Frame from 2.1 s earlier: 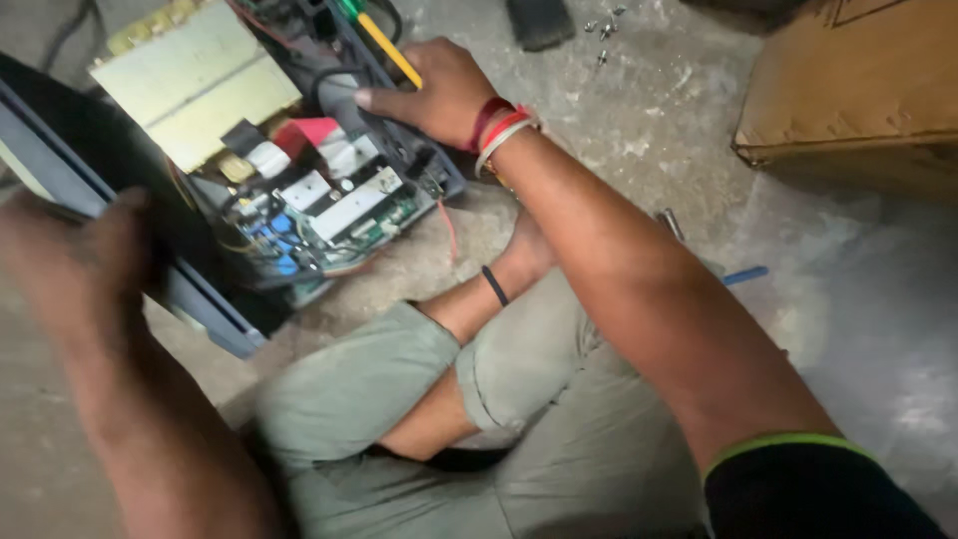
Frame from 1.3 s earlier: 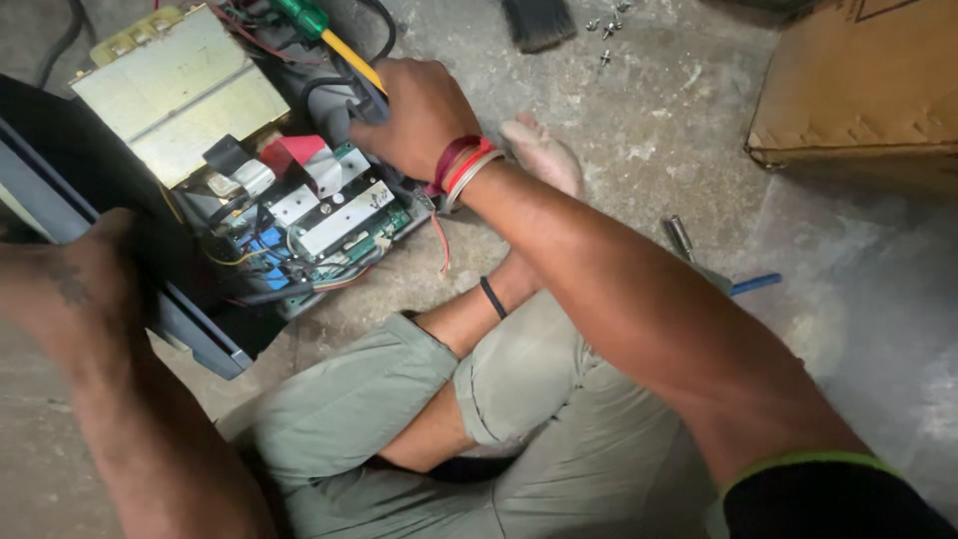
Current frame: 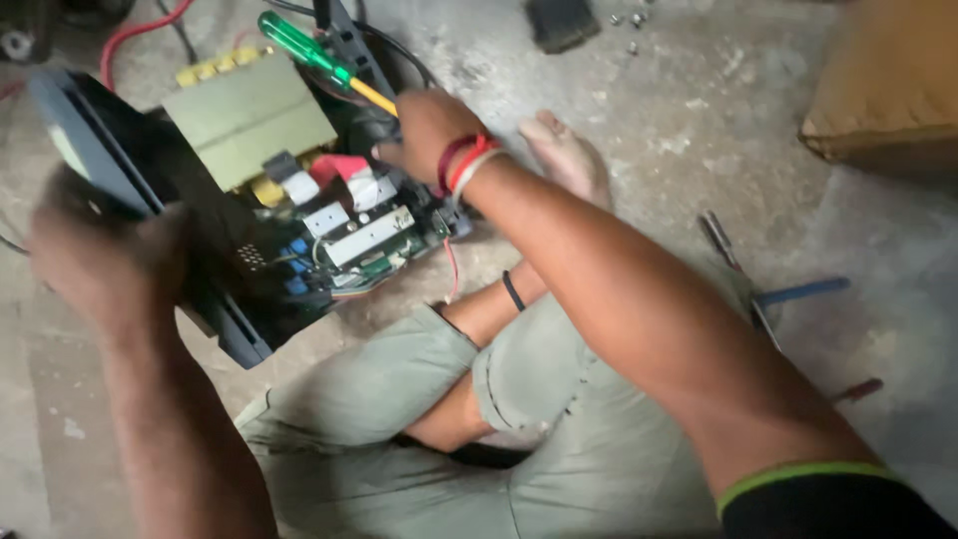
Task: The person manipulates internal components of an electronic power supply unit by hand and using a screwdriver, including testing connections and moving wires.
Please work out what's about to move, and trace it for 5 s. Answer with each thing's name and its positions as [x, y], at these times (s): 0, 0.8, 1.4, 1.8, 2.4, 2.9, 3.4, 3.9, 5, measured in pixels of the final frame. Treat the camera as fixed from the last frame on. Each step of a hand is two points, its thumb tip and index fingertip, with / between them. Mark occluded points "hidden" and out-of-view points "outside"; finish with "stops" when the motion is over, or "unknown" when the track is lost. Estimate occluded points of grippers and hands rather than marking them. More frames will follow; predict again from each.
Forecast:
open grey power supply unit: [284, 187] [301, 214] [307, 204] [301, 224] [300, 221] [285, 222] [284, 210] [320, 199] [128, 195]
yellow screwdriver with green handle: [383, 102] [380, 141] [560, 58] [529, 81] [472, 125] [472, 125] hidden hidden hidden
left hand: [177, 211]/[123, 181] [202, 241]/[217, 243] [166, 222]/[205, 227] [166, 213]/[209, 215] [155, 198]/[201, 193] [128, 193]/[181, 180] [129, 195]/[188, 187] [162, 190]/[209, 195] outside/[30, 213]
right hand: [379, 154]/[411, 131] [370, 165]/[431, 158] [543, 63]/[561, 50] [442, 81]/[456, 63] [371, 64]/[372, 66] [374, 51]/[355, 62] [336, 43]/[342, 47] unknown

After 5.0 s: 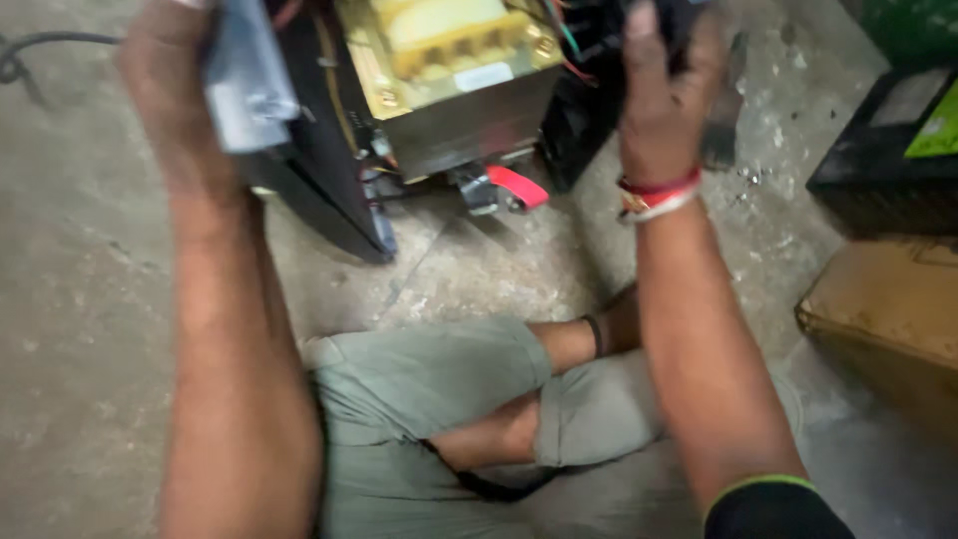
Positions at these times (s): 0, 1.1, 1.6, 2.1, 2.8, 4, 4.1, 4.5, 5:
open grey power supply unit: [442, 97] [435, 131] [451, 181] [434, 170] [467, 197] stops
yellow screwdriver with green handle: hidden hidden hidden hidden [679, 182] [667, 168] [715, 144] outside [877, 272]
left hand: [179, 4]/[230, 22] [257, 41]/[252, 33] [236, 52]/[232, 47] [230, 52]/[224, 46] [555, 270]/[545, 255] [548, 273]/[528, 275] [561, 289]/[544, 285] [507, 264]/[522, 273] [502, 231]/[518, 241]

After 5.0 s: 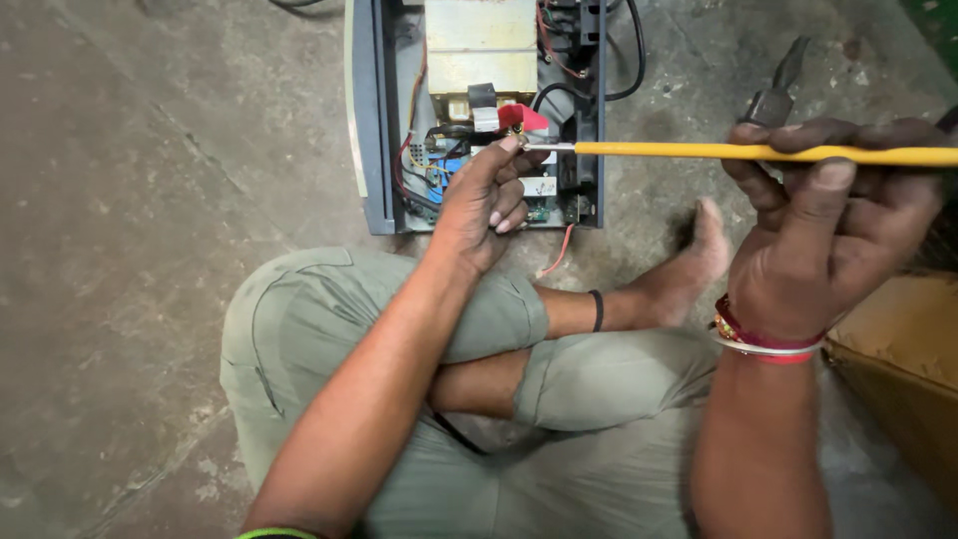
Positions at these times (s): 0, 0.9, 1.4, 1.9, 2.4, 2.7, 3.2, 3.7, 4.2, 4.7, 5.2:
yellow screwdriver with green handle: [823, 154] [754, 186] [799, 152] [790, 150] [861, 146] [880, 114] [875, 84] [876, 88] [868, 74] [899, 65] [884, 108]
small metal screw: [522, 144] [495, 123] [531, 140] [530, 131] [586, 97] [632, 78] [643, 76] [707, 68] [683, 73] [677, 57] [644, 97]
left hand: [507, 137]/[521, 154] [479, 126]/[503, 131] [515, 142]/[530, 143] [507, 132]/[531, 140] [465, 125]/[494, 135] [457, 127]/[481, 131] [461, 128]/[484, 133] [470, 128]/[490, 139] [474, 131]/[495, 140] [488, 132]/[505, 137] [566, 168]/[581, 152]
right hand: [830, 169]/[854, 152] [738, 175]/[773, 175] [707, 141]/[725, 136] [723, 138]/[731, 132] [801, 126]/[811, 121] [861, 106]/[869, 107] [836, 82]/[853, 79] [779, 76]/[787, 73] [770, 68]/[779, 68] [799, 59]/[817, 52] [864, 115]/[874, 108]

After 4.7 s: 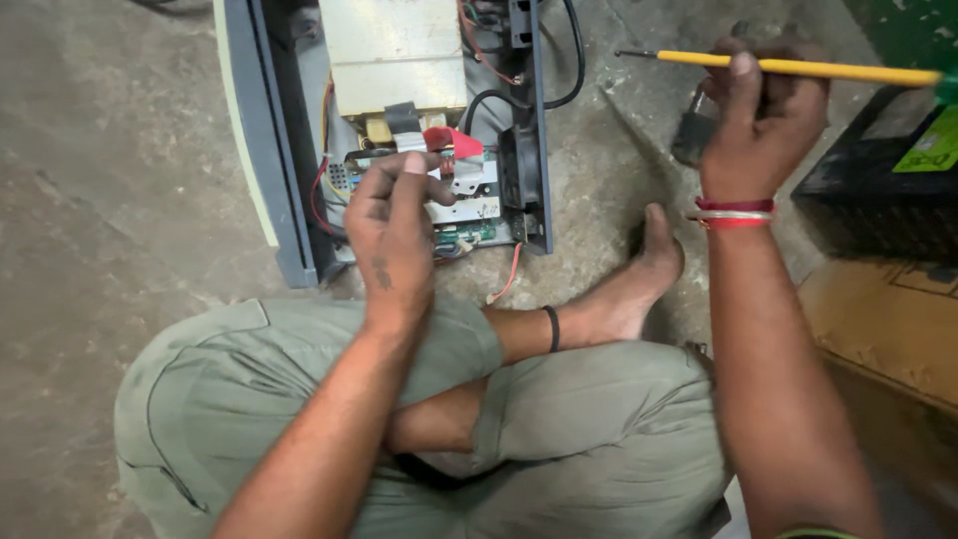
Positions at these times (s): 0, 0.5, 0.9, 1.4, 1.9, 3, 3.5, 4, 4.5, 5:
yellow screwdriver with green handle: [846, 72] [842, 134] [824, 236] [800, 262] [794, 262] [784, 268] [780, 264] [639, 278] [603, 270] [627, 269]
small metal screw: [620, 52] [588, 106] [556, 186] [532, 203] [531, 209] [528, 214] [542, 204] [482, 253] [478, 257] [474, 261]
left hand: [415, 160]/[435, 162] [510, 204]/[525, 177] [510, 224]/[536, 183] [502, 215]/[530, 192] [508, 221]/[535, 199] [505, 218]/[528, 185] [485, 198]/[504, 178] [426, 167]/[448, 158] [434, 164]/[458, 154] [436, 168]/[458, 157]
right hand: [746, 60]/[764, 52] [823, 142]/[830, 131] [783, 229]/[786, 228] [753, 249]/[761, 241] [751, 254]/[757, 244] [738, 259]/[750, 255] [740, 246]/[750, 248] [534, 265]/[539, 254] [511, 261]/[516, 252] [524, 261]/[529, 253]

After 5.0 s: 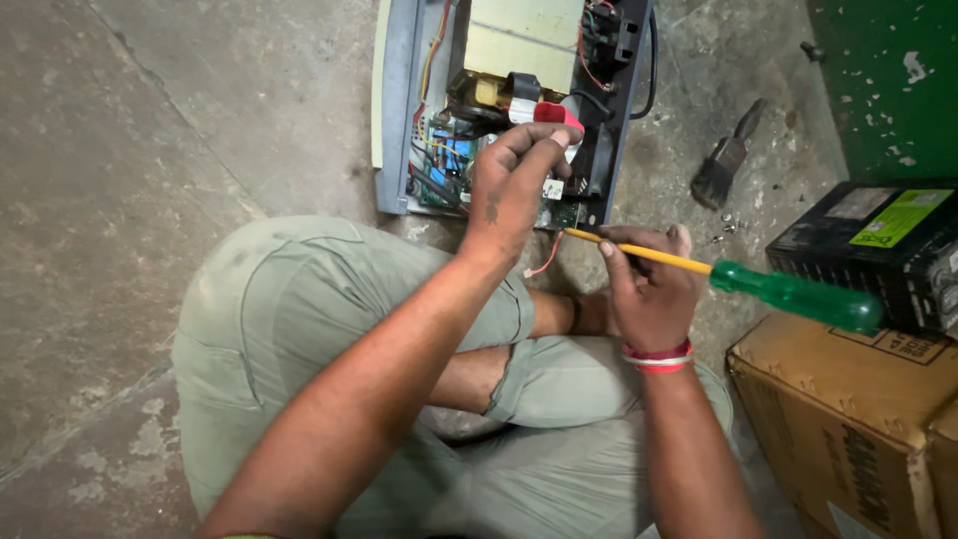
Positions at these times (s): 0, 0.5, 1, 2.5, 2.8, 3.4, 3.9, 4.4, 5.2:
yellow screwdriver with green handle: [704, 269] [767, 294] [804, 330] [772, 205] [763, 211] [752, 181] [765, 173] [756, 120] [709, 104]
small metal screw: [567, 232] [564, 234] [585, 250] hidden [699, 155] [697, 102] [696, 54] [578, 9] [512, 22]
left hand: [560, 139]/[577, 136] [540, 217]/[525, 227] [557, 256]/[563, 249] [592, 198]/[578, 198] [595, 216]/[589, 212] [568, 207]/[575, 185] [591, 189]/[587, 174] outside outside
right hand: [605, 245]/[611, 239] [656, 259]/[661, 252] [687, 284]/[697, 279] [734, 178]/[738, 180] [736, 180]/[732, 175] [722, 148]/[711, 150] [739, 134]/[739, 120] [723, 83]/[700, 77] [671, 64]/[645, 78]

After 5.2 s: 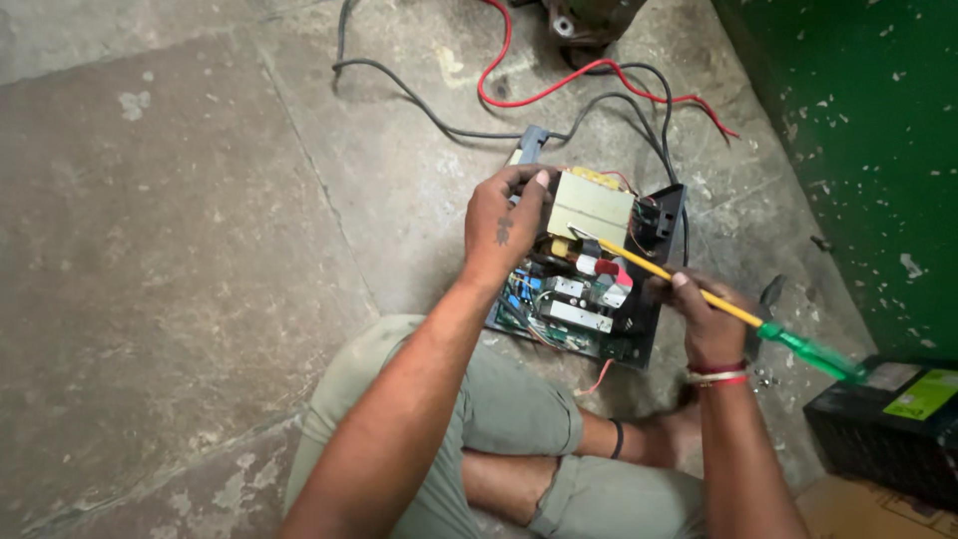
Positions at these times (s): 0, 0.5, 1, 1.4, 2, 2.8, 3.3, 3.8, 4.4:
yellow screwdriver with green handle: [718, 304] [724, 340] [717, 326] [759, 425] [756, 443] [760, 449] [803, 470] [825, 458] [799, 417]
small metal screw: [572, 229] [599, 221] [631, 212] [631, 236] [632, 277] [632, 276] [670, 286] [684, 303] [655, 297]
left hand: [543, 173]/[553, 170] [553, 187]/[555, 175] [563, 197]/[561, 187] [602, 232]/[606, 243] [630, 272]/[635, 275] [636, 265]/[641, 275] [600, 234]/[596, 242] [605, 233]/[600, 234] [602, 235]/[597, 234]
right hand: [687, 272]/[668, 279] [681, 307]/[679, 290] [676, 313]/[677, 297] [737, 409]/[738, 381] [738, 427]/[731, 401] [742, 432]/[735, 406] [775, 437]/[766, 416] [795, 422]/[783, 414] [752, 379]/[746, 370]

